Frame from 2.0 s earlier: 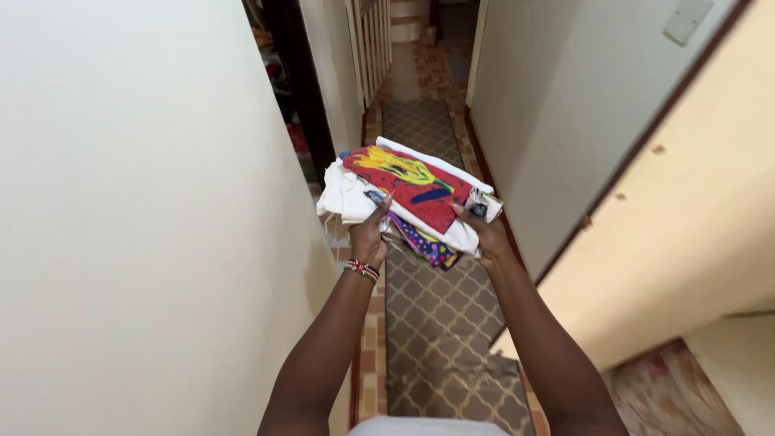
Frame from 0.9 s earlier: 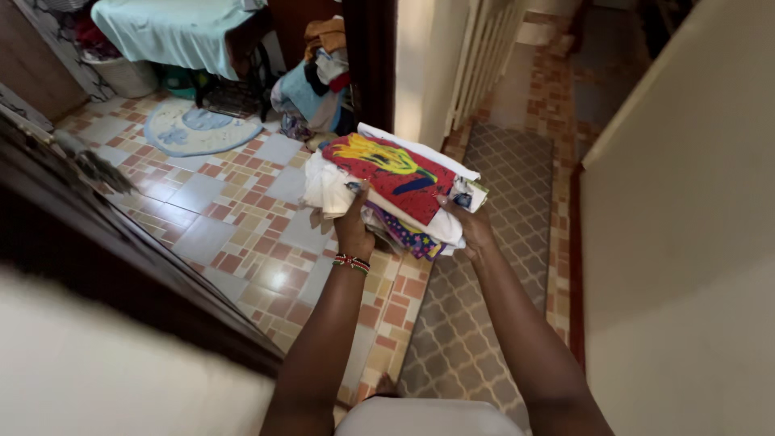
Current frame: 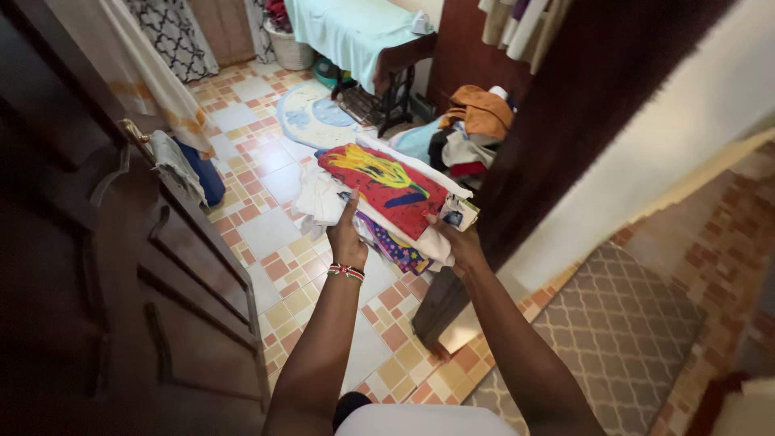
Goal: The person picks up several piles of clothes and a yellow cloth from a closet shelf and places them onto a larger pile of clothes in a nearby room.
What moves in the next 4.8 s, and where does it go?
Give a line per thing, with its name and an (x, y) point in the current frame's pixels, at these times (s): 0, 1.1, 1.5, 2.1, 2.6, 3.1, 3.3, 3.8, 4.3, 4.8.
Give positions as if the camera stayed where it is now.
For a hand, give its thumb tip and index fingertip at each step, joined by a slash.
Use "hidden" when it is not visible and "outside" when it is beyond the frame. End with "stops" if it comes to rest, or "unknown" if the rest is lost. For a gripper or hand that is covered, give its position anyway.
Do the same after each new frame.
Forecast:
stack of folded clothes with red printed top: (385, 197) (492, 63) (521, 89) (535, 74) (539, 50) (539, 50) (539, 50) hidden hidden hidden
left hand: (355, 194)/(343, 188) (480, 53)/(482, 56) (520, 94)/(500, 73) (525, 118)/(546, 100) (537, 90)/(548, 89) (532, 120)/(536, 116) (528, 159)/(540, 163) (542, 292)/(573, 314) outside outside
right hand: (431, 219)/(436, 204) (501, 105)/(520, 108) (519, 132)/(544, 152) (531, 158)/(533, 173) (543, 121)/(545, 122) (517, 161)/(531, 168) (513, 200)/(527, 211) (509, 298)/(545, 315) outside outside

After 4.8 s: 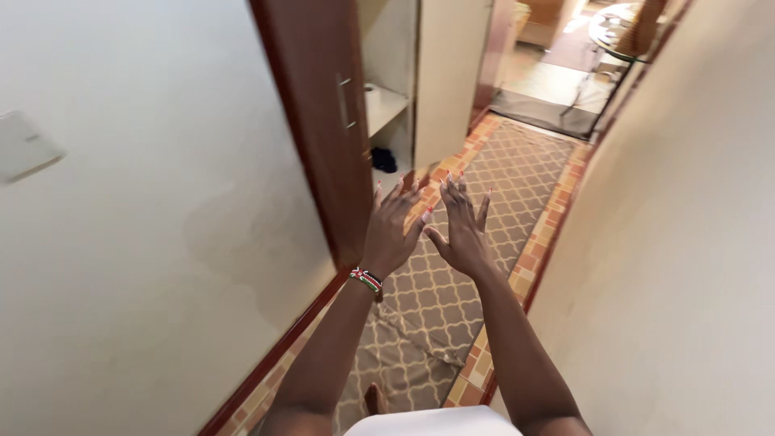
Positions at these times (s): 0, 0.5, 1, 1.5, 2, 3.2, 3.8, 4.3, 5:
left hand: (427, 216)/(422, 193) (479, 142)/(479, 124) (490, 90)/(483, 77) (416, 39)/(404, 28) outside outside outside outside outside
right hand: (427, 229)/(446, 184) (483, 163)/(510, 126) (496, 112)/(512, 74) (420, 56)/(425, 20) outside outside outside outside outside

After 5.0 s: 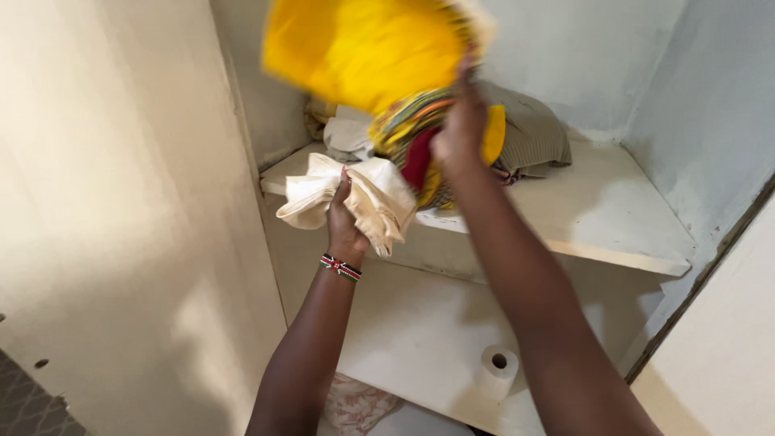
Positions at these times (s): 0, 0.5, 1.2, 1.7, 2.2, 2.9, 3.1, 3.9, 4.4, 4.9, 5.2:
yellow cloth with red patterned print: (394, 73) (434, 142) (450, 149) (439, 147) (451, 161) (498, 195) (508, 201) (493, 212) (465, 219) (278, 284) (148, 379)
bundle of folded cream cloths: (351, 200) (339, 182) (383, 171) (381, 180) (381, 176) (426, 204) (447, 213) (421, 204) (407, 171) (210, 267) (46, 417)
small cream cloth: hidden hidden hidden hidden (360, 221) (403, 265) (426, 278) (373, 431) stops
left hand: (344, 176)/(356, 163) (352, 168)/(352, 164) (390, 190)/(391, 127) (399, 177)/(398, 146) (404, 152)/(402, 142) (435, 158)/(426, 157) (453, 182)/(460, 164) (424, 168)/(391, 171) (425, 177)/(423, 164) (250, 283)/(256, 257) (89, 411)/(95, 371)
right hand: (468, 64)/(459, 65) (482, 103)/(494, 90) (432, 185)/(458, 115) (438, 209)/(450, 152) (487, 137)/(488, 151) (529, 161)/(493, 171) (530, 160)/(494, 165) (505, 166)/(469, 168) (466, 203)/(434, 205) (305, 269)/(284, 277) (174, 360)/(156, 376)

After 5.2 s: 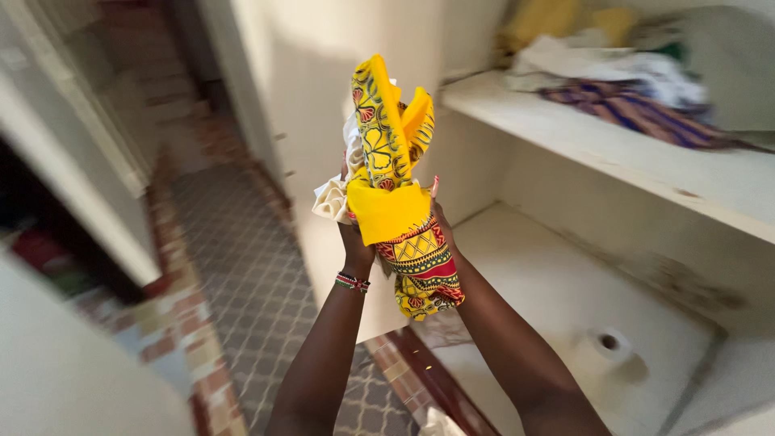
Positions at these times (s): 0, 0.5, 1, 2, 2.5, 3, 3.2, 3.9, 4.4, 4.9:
yellow cloth with red patterned print: (395, 203) (223, 263) (158, 280) (65, 238) outside outside outside outside outside outside
bundle of folded cream cloths: (333, 200) (134, 284) (65, 312) outside outside outside outside outside outside outside
left hand: (355, 208)/(358, 187) (165, 284)/(174, 255) (86, 308)/(94, 273) (3, 254)/(3, 246) outside outside outside outside outside outside
right hand: (411, 200)/(390, 209) (224, 245)/(208, 261) (156, 269)/(142, 288) (50, 232)/(35, 254) outside outside outside outside outside outside

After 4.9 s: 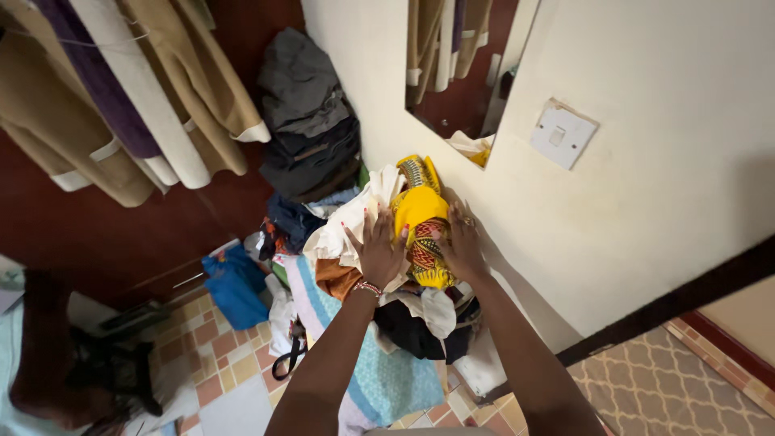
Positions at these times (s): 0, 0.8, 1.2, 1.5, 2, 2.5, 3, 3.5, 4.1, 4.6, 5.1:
yellow cloth with red patterned print: (423, 220) (389, 198) (389, 198) hidden hidden hidden hidden hidden hidden hidden hidden
bundle of folded cream cloths: (361, 242) (351, 219) hidden hidden hidden hidden hidden hidden hidden hidden hidden
left hand: (405, 232)/(387, 212) (598, 306)/(608, 259) outside outside outside outside unknown
right hand: (435, 232)/(454, 205) (550, 301)/(570, 254) (718, 378)/outside outside outside outside unknown

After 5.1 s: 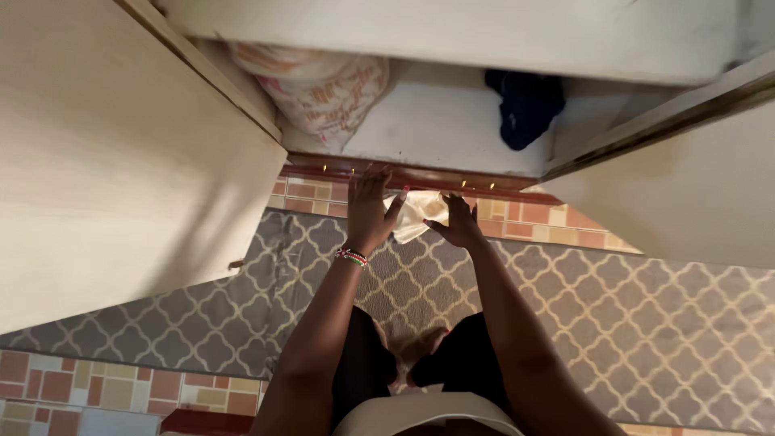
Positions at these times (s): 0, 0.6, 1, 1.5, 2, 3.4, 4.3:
small cream cloth: (418, 214) (418, 214) (416, 212) (416, 211) (423, 238) hidden hidden
left hand: (403, 193)/(389, 170) (402, 199)/(392, 184) (400, 204)/(389, 190) (400, 210)/(388, 190) (421, 260)/(400, 204) unknown
right hand: (426, 222)/(446, 192) (409, 230)/(420, 210) (413, 222)/(426, 213) (414, 223)/(424, 216) (456, 203)/(455, 195) unknown

